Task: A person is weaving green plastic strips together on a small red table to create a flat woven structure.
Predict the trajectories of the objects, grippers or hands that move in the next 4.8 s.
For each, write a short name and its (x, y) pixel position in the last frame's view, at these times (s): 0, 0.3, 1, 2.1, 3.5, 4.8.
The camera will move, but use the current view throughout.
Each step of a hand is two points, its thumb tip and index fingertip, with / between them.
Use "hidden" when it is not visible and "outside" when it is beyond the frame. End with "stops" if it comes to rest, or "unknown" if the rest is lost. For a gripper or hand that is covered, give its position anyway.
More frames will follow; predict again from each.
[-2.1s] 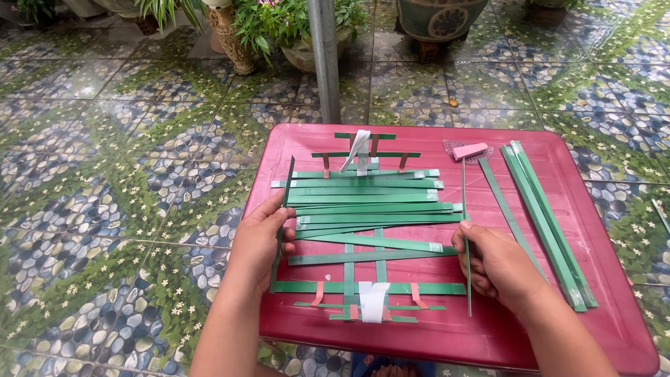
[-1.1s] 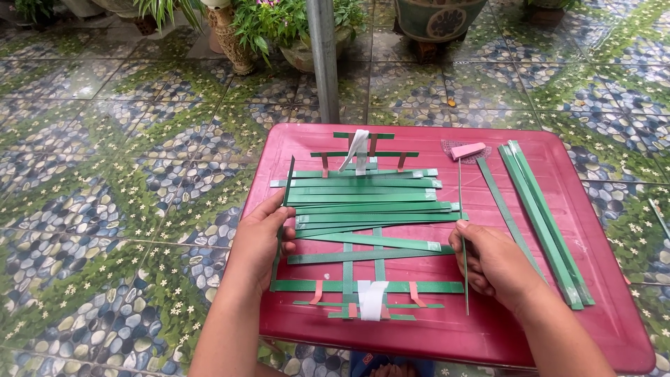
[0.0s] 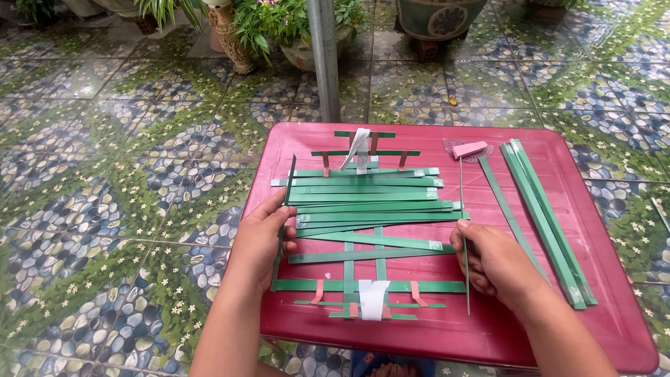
green plastic strip: (284, 222) (284, 222) (285, 223) (286, 224) (290, 224) (301, 219)
left hand: (284, 211)/(284, 193) (284, 211)/(284, 192) (285, 212)/(286, 194) (288, 213)/(288, 194) (292, 213)/(292, 193) (298, 214)/(299, 192)
right hand: (462, 221)/(456, 248) (461, 221)/(455, 247) (461, 221)/(455, 247) (461, 221)/(455, 248) (459, 222)/(453, 249) (456, 226)/(443, 220)

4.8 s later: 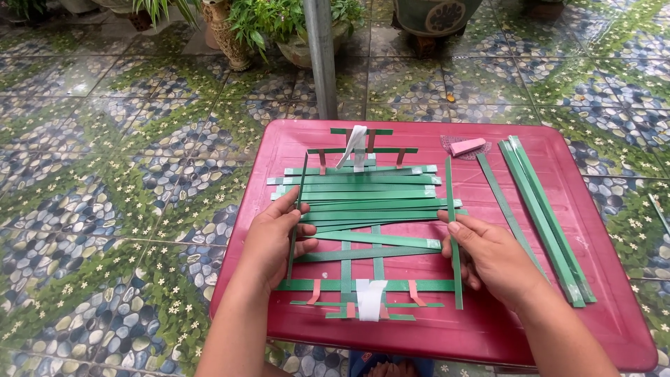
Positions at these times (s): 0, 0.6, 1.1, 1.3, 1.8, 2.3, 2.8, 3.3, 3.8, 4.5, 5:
green plastic strip: (297, 218) (301, 218) (306, 217) (306, 216) (289, 216) (287, 215) (290, 211) (310, 205) (311, 208) (313, 209) (316, 210)
green plastic strip: (453, 232) (450, 231) (444, 232) (444, 230) (447, 229) (447, 226) (452, 224) (424, 224) (414, 218) stops
left hand: (295, 213)/(295, 190) (299, 213)/(299, 190) (309, 213)/(307, 189) (308, 212)/(305, 189) (289, 212)/(289, 189) (287, 212)/(286, 189) (292, 204)/(291, 181) (310, 202)/(310, 175) (308, 206)/(308, 177) (311, 207)/(311, 179) (313, 209)/(314, 179)
right hand: (454, 224)/(441, 218) (453, 228)/(439, 216) (444, 232)/(425, 221) (441, 231)/(425, 220) (446, 230)/(437, 216) (448, 227)/(438, 215) (452, 225)/(437, 213) (423, 226)/(409, 211) (416, 217)/(403, 205) stops

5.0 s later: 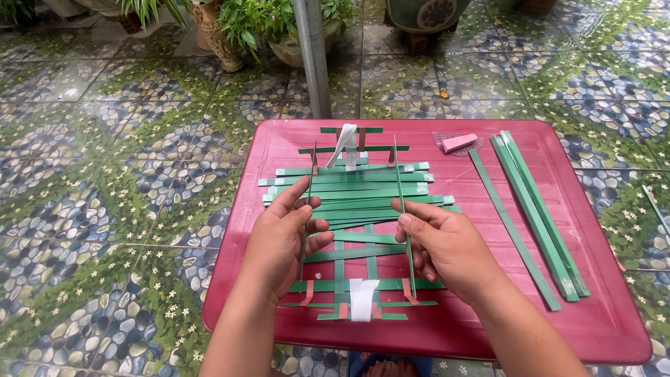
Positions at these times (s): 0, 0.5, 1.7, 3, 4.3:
green plastic strip: (308, 212) (305, 211) (308, 212) (469, 252) (481, 264)
green plastic strip: (405, 217) (404, 217) (402, 220) (529, 206) (492, 259)
left hand: (305, 211)/(305, 181) (304, 210)/(305, 180) (307, 211)/(307, 182) (463, 275)/(474, 256) (471, 293)/(478, 251)
right hand: (406, 215)/(394, 204) (405, 217)/(393, 205) (401, 219)/(390, 205) (504, 247)/(495, 237) (473, 284)/(460, 270)

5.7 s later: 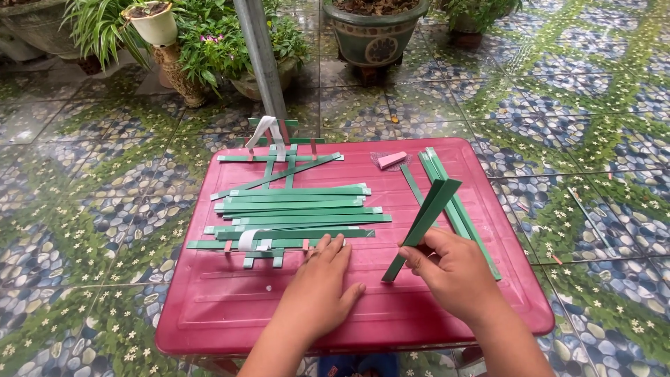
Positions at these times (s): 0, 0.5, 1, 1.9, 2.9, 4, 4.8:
green plastic strip: (415, 230) (379, 253) (373, 244) (359, 243) (385, 248) (380, 231) (368, 263)
green plastic strip: (423, 231) (385, 255) (386, 253) (421, 241) (411, 248) (407, 238) (384, 259)
left hand: (363, 285)/(350, 244) (364, 299)/(384, 295) (366, 292)/(379, 296) (364, 284)/(376, 270) (365, 330)/(369, 318) (367, 287)/(377, 271) (371, 284)/(376, 277)
right hand: (401, 251)/(402, 254) (368, 269)/(368, 271) (373, 255)/(373, 260) (406, 242)/(392, 239) (381, 248)/(378, 257) (395, 237)/(361, 229) (369, 266)/(363, 269)

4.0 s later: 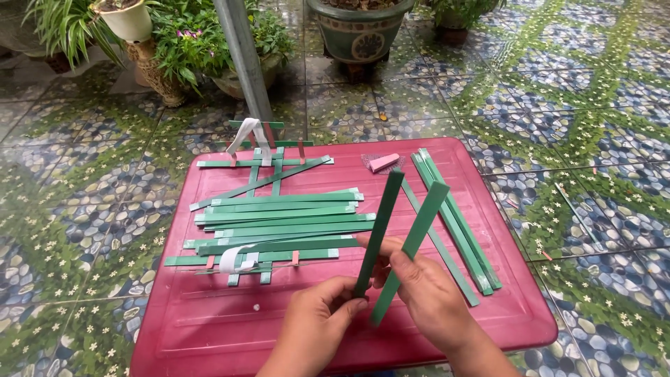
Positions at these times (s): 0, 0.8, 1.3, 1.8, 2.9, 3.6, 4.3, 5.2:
green plastic strip: (377, 241) (366, 278) (366, 282) (366, 282) (321, 311) (346, 282) (325, 307) (325, 307)
green plastic strip: (408, 251) (385, 276) (381, 280) (382, 280) (373, 309) (426, 259) (432, 236) (421, 231)
left hand: (365, 303)/(375, 285) (370, 301)/(376, 293) (363, 303)/(373, 300) (365, 304)/(374, 295) (336, 268)/(343, 273) (359, 290)/(358, 274) (361, 289)/(366, 288) (362, 301)/(365, 314)
right hand: (396, 251)/(358, 242) (369, 285)/(362, 287) (363, 291)/(360, 291) (362, 291)/(358, 286) (356, 304)/(382, 320) (417, 251)/(423, 264) (403, 246)/(399, 248) (387, 265)/(379, 268)

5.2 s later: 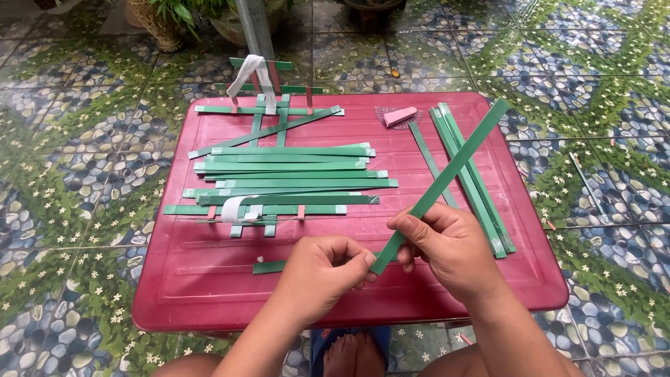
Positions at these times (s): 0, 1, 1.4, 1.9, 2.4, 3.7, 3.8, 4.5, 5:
green plastic strip: (439, 187) (456, 193) (463, 199) (484, 231) (494, 214) (479, 222) (479, 221) (478, 205) (478, 207)
left hand: (371, 257)/(373, 270) (364, 252)/(374, 253) (366, 245)/(368, 256) (360, 238)/(363, 254) (364, 249)/(364, 245) (353, 249)/(352, 253) (352, 249)/(349, 253) (358, 253)/(357, 254) (356, 238)/(356, 238)
right hand: (399, 222)/(390, 226) (413, 220)/(406, 223) (402, 228)/(391, 225) (389, 259)/(385, 237) (384, 245)/(384, 241) (375, 249)/(374, 247) (375, 248)/(373, 247) (377, 231)/(381, 245) (376, 234)/(373, 240)

